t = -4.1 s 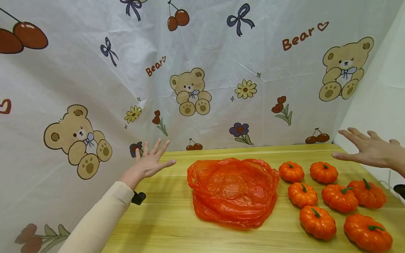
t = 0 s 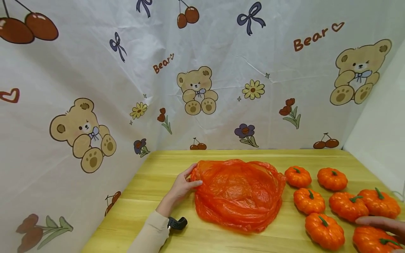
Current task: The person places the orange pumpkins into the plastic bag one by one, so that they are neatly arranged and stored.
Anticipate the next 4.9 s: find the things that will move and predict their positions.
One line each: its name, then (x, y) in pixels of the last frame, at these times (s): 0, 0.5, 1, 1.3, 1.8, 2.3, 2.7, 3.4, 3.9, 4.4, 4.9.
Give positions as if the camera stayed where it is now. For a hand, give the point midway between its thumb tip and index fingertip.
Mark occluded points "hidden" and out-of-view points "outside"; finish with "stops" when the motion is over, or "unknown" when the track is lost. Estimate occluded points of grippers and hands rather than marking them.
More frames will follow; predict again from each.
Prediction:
small orange pumpkin: (376, 241) (377, 242) (370, 218) (342, 199) (308, 178) (292, 173) (279, 166) (253, 160) (237, 160) (226, 163) (215, 170)

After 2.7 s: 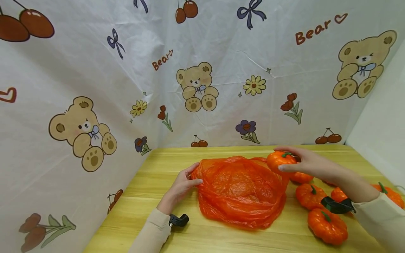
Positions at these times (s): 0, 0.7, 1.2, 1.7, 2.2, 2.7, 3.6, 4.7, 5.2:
small orange pumpkin: (282, 162) (255, 157) (238, 157) (227, 160) (217, 167) (214, 169) (210, 168) stops
right hand: (281, 159) (253, 156) (238, 157) (226, 160) (214, 166) (213, 167) (213, 168) (220, 167) (224, 168)

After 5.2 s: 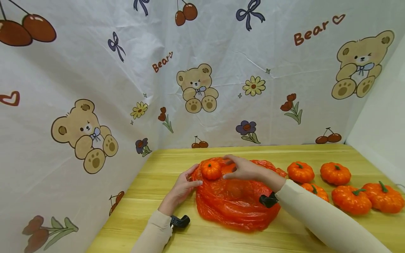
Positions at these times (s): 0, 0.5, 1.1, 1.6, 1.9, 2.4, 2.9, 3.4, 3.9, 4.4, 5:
small orange pumpkin: (326, 224) (326, 224) (326, 224) (326, 224) (326, 224) (326, 224) (326, 224) (329, 227) (331, 228) (328, 227) (323, 214)
right hand: (225, 168) (235, 174) (260, 178) (288, 182) (306, 185) (324, 197) (328, 211) (330, 217) (334, 220) (333, 219) (328, 204)

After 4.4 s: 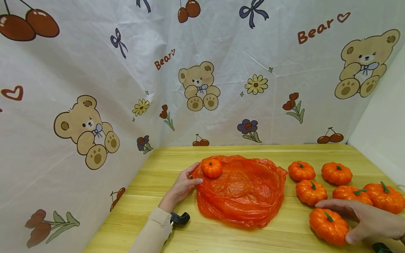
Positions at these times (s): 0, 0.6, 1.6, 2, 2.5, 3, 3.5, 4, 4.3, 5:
small orange pumpkin: (329, 226) (324, 212) (294, 176) (276, 165) (263, 161) (247, 157) (235, 157) (231, 162) (231, 165) (230, 168)
right hand: (333, 219) (328, 204) (299, 172) (282, 164) (266, 161) (251, 156) (238, 157) (235, 162) (236, 165) (235, 168)

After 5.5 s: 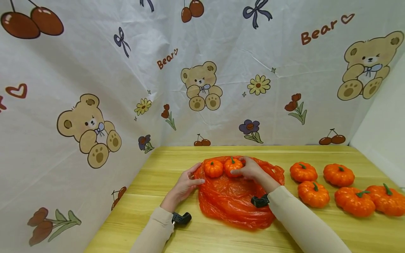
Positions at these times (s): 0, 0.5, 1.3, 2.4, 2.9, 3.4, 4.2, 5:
right hand: (238, 167) (240, 167) (245, 166) (260, 165) (278, 164) (298, 163) (334, 164) (368, 166)

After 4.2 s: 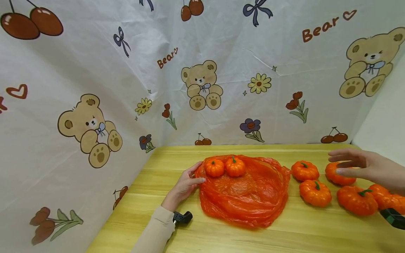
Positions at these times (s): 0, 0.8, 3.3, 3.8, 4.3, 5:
small orange pumpkin: (388, 200) (388, 200) hidden hidden (368, 171) (332, 159)
right hand: (336, 163) (370, 165) unknown

